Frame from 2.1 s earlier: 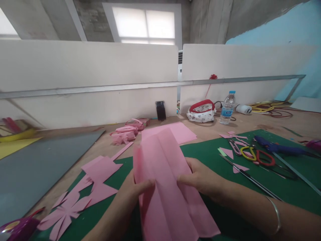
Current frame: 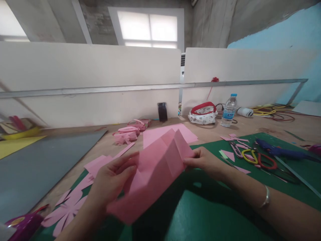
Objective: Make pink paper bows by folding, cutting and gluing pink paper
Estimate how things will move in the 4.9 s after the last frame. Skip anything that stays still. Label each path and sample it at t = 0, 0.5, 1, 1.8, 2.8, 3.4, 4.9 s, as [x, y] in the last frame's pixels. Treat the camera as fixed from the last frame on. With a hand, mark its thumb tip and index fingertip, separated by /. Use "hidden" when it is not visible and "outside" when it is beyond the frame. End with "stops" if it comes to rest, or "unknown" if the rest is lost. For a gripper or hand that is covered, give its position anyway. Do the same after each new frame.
creased pink paper sheet: [153, 173] [156, 173] [158, 175] [167, 192] [166, 200] [166, 198] [166, 197]
left hand: [142, 166]/[140, 155] [133, 155]/[145, 161] [145, 166]/[142, 170] [153, 175]/[154, 171] [152, 175]/[154, 179] [154, 175]/[156, 178] [169, 176]/[165, 184]
right hand: [181, 165]/[183, 170] [183, 165]/[186, 170] [184, 166]/[187, 171] [186, 155]/[185, 157] [185, 164]/[183, 167] [186, 160]/[181, 163] [176, 174]/[174, 173]

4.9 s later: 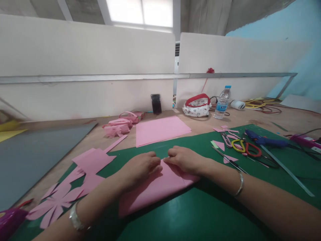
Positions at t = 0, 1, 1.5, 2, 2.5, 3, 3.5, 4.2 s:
creased pink paper sheet: [158, 185] [164, 187] [160, 188] [163, 187] [166, 184] [164, 184] [164, 181] [155, 186]
left hand: [161, 166]/[157, 174] [161, 215]/[165, 166] [157, 218]/[164, 167] [158, 223]/[165, 165] [157, 223]/[163, 168] [158, 222]/[165, 166] [177, 193]/[165, 171] [112, 216]/[122, 168]
right hand: [168, 164]/[166, 163] [183, 191]/[170, 166] [163, 189]/[172, 171] [171, 208]/[173, 175] [196, 188]/[182, 160] [181, 168]/[177, 173] [175, 190]/[177, 182] [178, 192]/[177, 184]

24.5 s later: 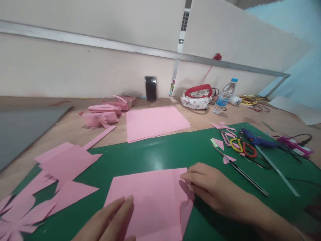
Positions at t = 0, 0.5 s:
creased pink paper sheet: [150, 206] [148, 216]
right hand: [191, 186]/[182, 189] [177, 201]/[161, 189]

